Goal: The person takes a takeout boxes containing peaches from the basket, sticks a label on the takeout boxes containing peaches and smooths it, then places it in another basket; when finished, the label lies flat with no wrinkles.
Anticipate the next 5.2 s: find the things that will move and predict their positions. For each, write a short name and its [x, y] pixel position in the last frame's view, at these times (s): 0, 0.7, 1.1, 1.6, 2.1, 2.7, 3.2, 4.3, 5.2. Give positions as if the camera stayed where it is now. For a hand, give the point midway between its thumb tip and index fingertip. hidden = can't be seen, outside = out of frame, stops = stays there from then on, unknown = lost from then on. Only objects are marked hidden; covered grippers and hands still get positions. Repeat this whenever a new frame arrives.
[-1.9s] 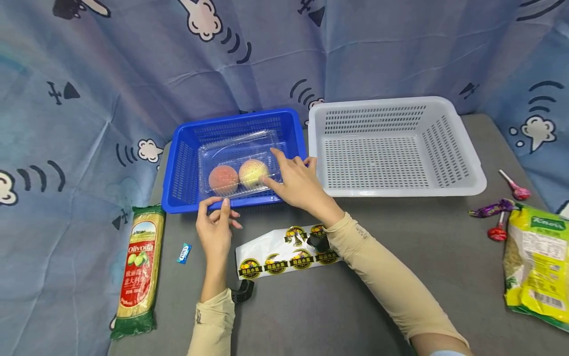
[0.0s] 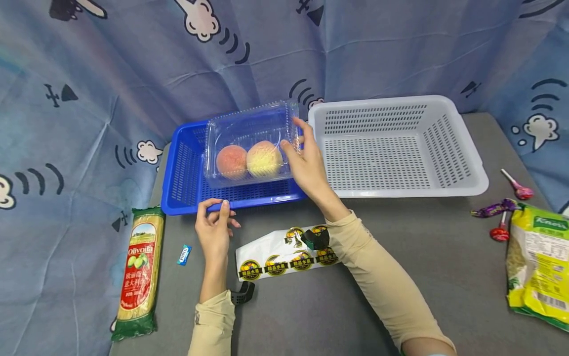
clear plastic takeout box with two peaches: [252, 144] [317, 152] [357, 183] [384, 219] [404, 245] [408, 249] [399, 247] stops
left hand: [235, 201] [235, 201] [235, 201] [235, 201] [234, 202] [235, 201] [235, 201] [281, 230] [296, 237]
right hand: [298, 130] [377, 140] [425, 171] [459, 207] [475, 234] [474, 240] [464, 240] [464, 240] [432, 234]

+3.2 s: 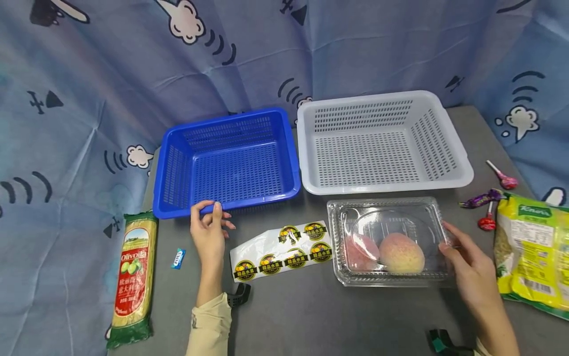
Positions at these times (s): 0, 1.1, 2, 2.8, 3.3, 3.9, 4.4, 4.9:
white backing sheet of stickers: [282, 251] [282, 251] [284, 255] [284, 258] [286, 265] stops
round yellow and black label: [289, 234] [289, 234] [289, 234] [293, 242] [298, 245] [298, 244] [300, 246] [307, 250]
left hand: [227, 202] [274, 229] [289, 235] [291, 238] [297, 242] [296, 243] [297, 243] [293, 241]
right hand: [452, 231] [452, 232] [420, 227] [359, 240] [327, 247] [317, 246] [318, 246] [326, 245]

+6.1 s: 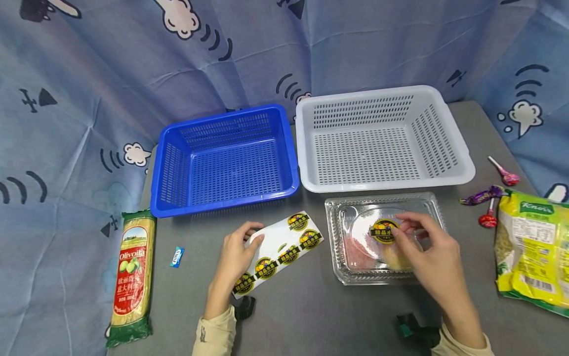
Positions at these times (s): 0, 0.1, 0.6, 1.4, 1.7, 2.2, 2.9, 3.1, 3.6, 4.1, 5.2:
clear plastic takeout box with two peaches: [389, 238] [389, 238] [389, 238] [391, 238] [390, 238] [390, 238] [390, 237] [390, 237] [390, 237] [389, 238] [384, 260]
round yellow and black label: [384, 231] [385, 232] [387, 232] [386, 231] [386, 230] [386, 230] [385, 230] [387, 229] [385, 230] [385, 231] [379, 252]
left hand: [273, 231] [273, 230] [300, 230] [355, 240] [358, 241] [358, 241] [359, 240] [358, 240] [358, 240] [357, 240] [342, 253]
right hand: [405, 223] [405, 223] [402, 225] [394, 225] [395, 222] [389, 218] [396, 211] [390, 213] [396, 213] [415, 211] [451, 182]

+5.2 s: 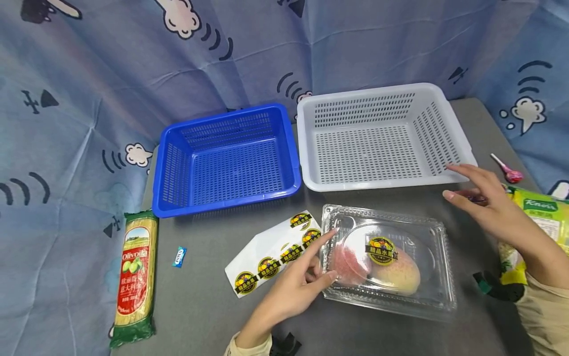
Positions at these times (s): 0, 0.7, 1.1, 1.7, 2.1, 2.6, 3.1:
clear plastic takeout box with two peaches: [387, 259] [395, 199] [381, 154] [366, 139] [362, 138] [364, 142] hidden
round yellow and black label: [381, 250] [377, 189] [369, 146] [360, 127] [355, 126] [359, 128] hidden
left hand: [345, 252] [332, 204] [329, 163] [330, 139] [329, 137] [336, 132] unknown

